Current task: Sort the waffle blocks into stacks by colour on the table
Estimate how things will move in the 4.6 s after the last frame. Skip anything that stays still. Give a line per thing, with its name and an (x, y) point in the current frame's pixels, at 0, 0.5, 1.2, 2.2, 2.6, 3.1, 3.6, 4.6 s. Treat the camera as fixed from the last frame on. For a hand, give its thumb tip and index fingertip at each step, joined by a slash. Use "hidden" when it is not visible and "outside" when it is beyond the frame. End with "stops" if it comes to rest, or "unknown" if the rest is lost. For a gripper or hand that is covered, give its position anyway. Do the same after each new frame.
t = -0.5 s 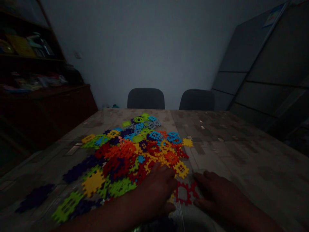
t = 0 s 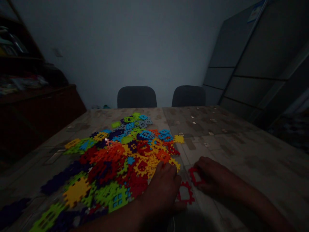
red arch-frame waffle blocks: (185, 192) (184, 194) (191, 176) (192, 174) (192, 176) (193, 177) (191, 179) hidden
orange window waffle block: (163, 156) (163, 156) (163, 156) (170, 172) (175, 183) stops
red round-hole waffle block: hidden hidden hidden hidden hidden hidden (140, 185) (149, 203)
left hand: (186, 211)/(179, 187) (152, 191)/(157, 187) (149, 184)/(155, 182) (168, 172)/(171, 173) (167, 177)/(175, 167) (145, 179)/(150, 181) (138, 188)/(137, 183) (147, 212)/(153, 197)
right hand: (200, 185)/(198, 177) (188, 206)/(185, 190) (197, 184)/(191, 177) (197, 182)/(188, 172) (197, 186)/(186, 173) (197, 185)/(192, 176) (196, 186)/(188, 177) (185, 180)/(183, 182)

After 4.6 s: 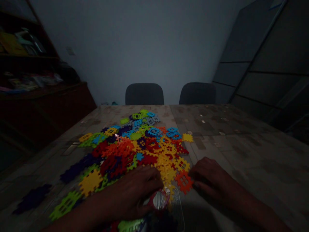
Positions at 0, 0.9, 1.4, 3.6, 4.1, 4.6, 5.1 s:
red arch-frame waffle blocks: hidden (205, 178) (205, 177) (206, 176) (205, 177) (206, 178) (219, 142)
red round-hole waffle block: (159, 200) (202, 176) hidden hidden hidden hidden hidden
solid yellow waffle block: (187, 137) (187, 137) (187, 137) (187, 137) (187, 137) (191, 139) (188, 148)
left hand: (156, 208)/(163, 194) (204, 189)/(199, 169) (174, 157)/(182, 154) (183, 166)/(188, 168) (185, 153)/(187, 152) (192, 142)/(194, 137) (186, 149)/(188, 146)
right hand: (195, 180)/(192, 181) (215, 162)/(209, 159) (210, 193)/(197, 166) (213, 187)/(208, 177) (209, 189)/(199, 174) (212, 189)/(205, 178) (224, 150)/(220, 144)

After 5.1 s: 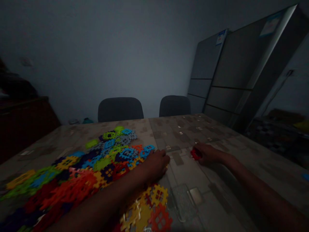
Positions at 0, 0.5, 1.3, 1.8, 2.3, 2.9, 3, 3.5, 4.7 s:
red arch-frame waffle blocks: (196, 154) (176, 141) (169, 140) stops
small red waffle block: hidden hidden (157, 173) (156, 174) (162, 175) (174, 187) (174, 187) (171, 191) (167, 200)
solid yellow waffle block: (166, 168) (167, 166) (161, 162) stops
left hand: (165, 169)/(166, 164) (165, 169)/(167, 165) (138, 146)/(141, 146) (137, 166)/(139, 166) (133, 166)/(136, 168) (146, 189)/(144, 193) (148, 194)/(149, 191) (150, 200)/(154, 189) (141, 179)/(142, 180)
right hand: (201, 161)/(197, 156) (175, 144)/(175, 141) (170, 143)/(167, 139) (157, 182)/(155, 175) (165, 182)/(160, 179) (178, 195)/(167, 183) (177, 195)/(169, 186) (174, 193)/(170, 194) (155, 177)/(159, 168)

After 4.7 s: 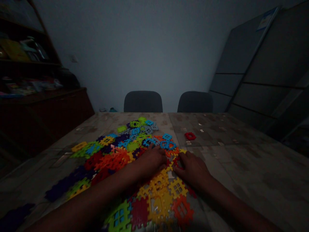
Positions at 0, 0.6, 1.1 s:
red open-frame waffle block: (178, 163) (198, 170) (198, 171)
right hand: (176, 166)/(180, 160) (203, 177)/(193, 163) (205, 178)/(194, 164)

